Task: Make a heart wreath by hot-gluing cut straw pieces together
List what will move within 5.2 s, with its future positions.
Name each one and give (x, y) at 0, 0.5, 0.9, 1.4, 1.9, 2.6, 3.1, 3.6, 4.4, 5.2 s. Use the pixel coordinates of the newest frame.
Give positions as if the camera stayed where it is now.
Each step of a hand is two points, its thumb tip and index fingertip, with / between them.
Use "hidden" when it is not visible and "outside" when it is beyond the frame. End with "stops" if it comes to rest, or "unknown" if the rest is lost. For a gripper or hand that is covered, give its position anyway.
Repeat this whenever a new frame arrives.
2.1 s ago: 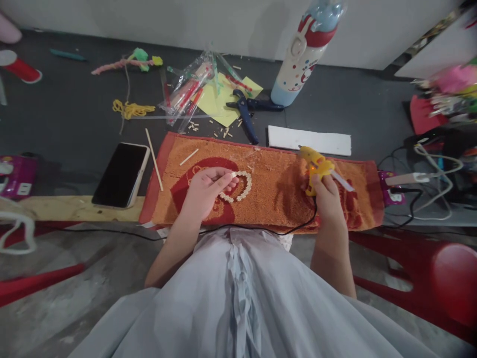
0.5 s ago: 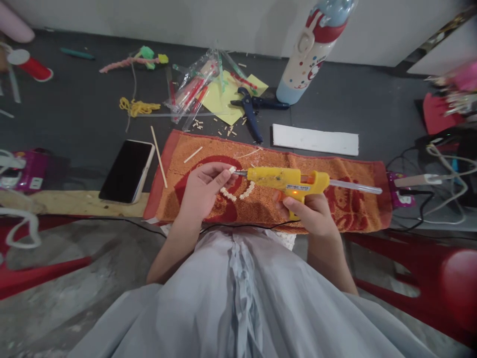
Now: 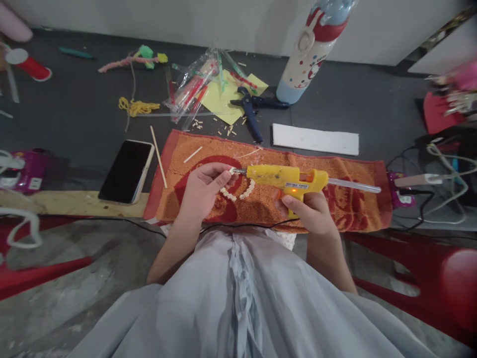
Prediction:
yellow hot glue gun: (289, 179) (315, 156) (301, 138) (289, 145) stops
small cluster of glued straw pieces: (233, 171) (225, 164) (223, 166) (202, 171) (171, 178) (169, 179) (184, 170) (189, 170) (193, 175) (197, 176)
tiny cut straw piece: hidden hidden hidden hidden hidden (198, 132) (192, 162) (189, 167) (195, 174) (198, 175)
left hand: (234, 173)/(230, 170) (226, 165)/(225, 167) (224, 168)/(222, 168) (201, 172)/(203, 174) (166, 180)/(175, 179) (165, 181)/(174, 179) (180, 171)/(187, 171) (186, 172)/(191, 173) (192, 176)/(195, 179) (198, 177)/(197, 181)
right hand: (281, 198)/(277, 208) (300, 170)/(301, 168) (298, 152)/(308, 142) (245, 137)/(243, 132) (199, 129)/(198, 128) (201, 133)/(199, 135) (196, 162)/(191, 158) (194, 167)/(193, 173) (200, 171)/(196, 179) (201, 173)/(199, 180)

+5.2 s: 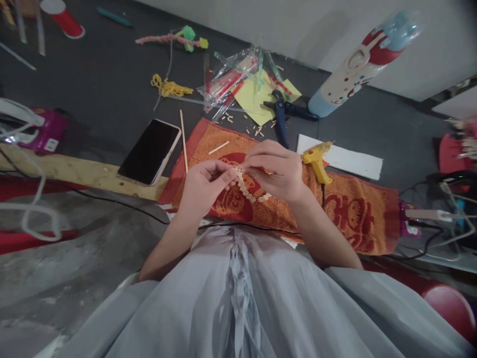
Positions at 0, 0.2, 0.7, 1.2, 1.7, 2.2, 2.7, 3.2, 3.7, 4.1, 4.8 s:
small cluster of glued straw pieces: (238, 169) (238, 169) (240, 164) (238, 161) (233, 154) (202, 137) (248, 131) (251, 132) (183, 125) (248, 146) (272, 157)
left hand: (242, 170)/(233, 174) (241, 170)/(234, 174) (239, 166)/(238, 165) (236, 166)/(237, 162) (231, 158)/(231, 155) (203, 136)/(201, 139) (251, 130)/(246, 137) (254, 131)/(248, 138) (183, 119)/(186, 130) (251, 145)/(244, 153) (278, 157)/(265, 161)
right hand: (245, 166)/(240, 173) (246, 166)/(241, 173) (251, 166)/(244, 168) (251, 174)/(262, 163) (257, 144)/(260, 150) (296, 123)/(291, 124) (273, 139)/(267, 136) (263, 137)/(259, 146) (295, 135)/(297, 140) (280, 141)/(272, 129) (276, 160)/(271, 159)

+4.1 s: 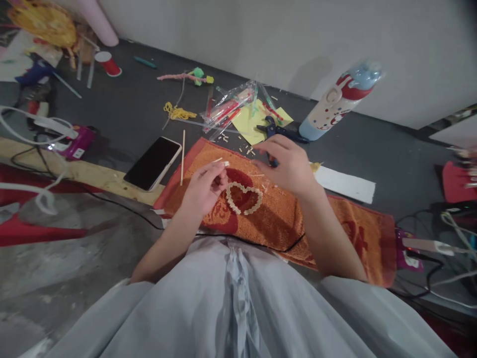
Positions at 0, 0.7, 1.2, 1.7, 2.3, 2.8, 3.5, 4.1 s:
yellow hot glue gun: (315, 167) (315, 167) (315, 167) (315, 167) (304, 174) (322, 179) (332, 172) (301, 182)
small cluster of glued straw pieces: (227, 163) (241, 174) (241, 177) (241, 176) (245, 174) (247, 176) (246, 170) (245, 171)
left hand: (228, 162)/(224, 169) (241, 174)/(238, 177) (243, 179)/(239, 181) (244, 180)/(240, 182) (248, 175)/(242, 178) (249, 175)/(244, 179) (248, 170)/(242, 174) (248, 174)/(243, 172)
right hand: (257, 160)/(252, 150) (243, 177)/(240, 175) (246, 178)/(241, 179) (247, 179)/(239, 180) (300, 187)/(313, 184) (321, 179)/(315, 185) (326, 182)/(310, 187) (294, 197)/(289, 213)

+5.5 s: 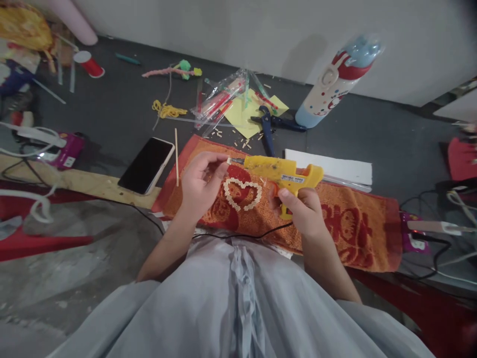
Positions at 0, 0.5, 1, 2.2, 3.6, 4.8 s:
yellow hot glue gun: (285, 173) (281, 175) (281, 175) (300, 162) stops
small cluster of glued straw pieces: (229, 160) (226, 161) (226, 162) (212, 161) (194, 157) (206, 173)
tiny cut straw piece: hidden hidden hidden hidden (208, 135) (206, 172)
left hand: (228, 164)/(227, 160) (224, 165)/(224, 161) (225, 165)/(224, 162) (212, 163)/(211, 162) (191, 157)/(195, 158) (205, 173)/(206, 175)
right hand: (277, 190)/(274, 211) (275, 192)/(272, 215) (275, 192)/(272, 213) (304, 165)/(307, 169) (206, 135)/(211, 138) (211, 169)/(209, 176)

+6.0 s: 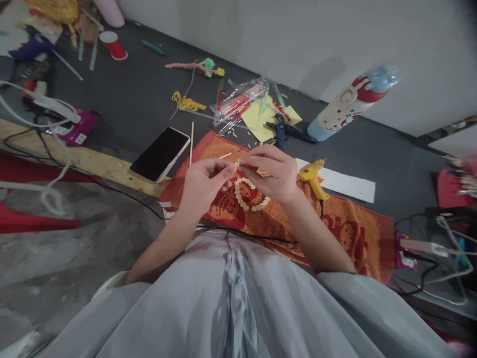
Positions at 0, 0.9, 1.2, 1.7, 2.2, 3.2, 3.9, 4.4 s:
small cluster of glued straw pieces: (237, 164) (233, 159) (233, 155) (235, 153) (235, 153) (230, 152) (233, 152) (247, 168)
left hand: (240, 166)/(235, 169) (237, 160)/(228, 169) (237, 159)/(230, 166) (240, 155)/(233, 161) (238, 154)/(232, 164) (229, 163)/(227, 157) (232, 155)/(228, 155) (253, 171)/(238, 177)
right hand: (242, 167)/(236, 166) (254, 160)/(253, 157) (257, 155)/(253, 157) (243, 156)/(236, 160) (246, 155)/(247, 156) (305, 150)/(311, 160) (285, 146)/(283, 154) (249, 173)/(236, 166)

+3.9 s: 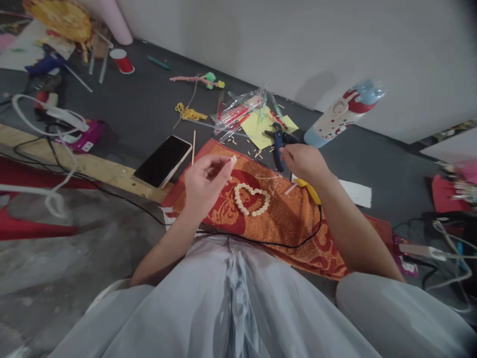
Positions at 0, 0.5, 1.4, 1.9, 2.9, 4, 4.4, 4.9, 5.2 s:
yellow hot glue gun: (308, 188) (308, 188) (308, 188) (307, 183) (336, 179) (312, 185) stops
small cluster of glued straw pieces: (234, 159) (247, 174) (250, 174) (253, 171) (272, 174) (265, 166) stops
left hand: (233, 162)/(229, 162) (253, 176)/(238, 182) (254, 176)/(247, 177) (257, 172)/(249, 174) (277, 176)/(267, 178) (272, 169)/(257, 173) (274, 170)/(257, 173) stops
right hand: (283, 153)/(282, 161) (249, 179)/(237, 172) (248, 177)/(246, 174) (307, 173)/(303, 170) (334, 181)/(325, 185) (310, 202)/(296, 215) stops

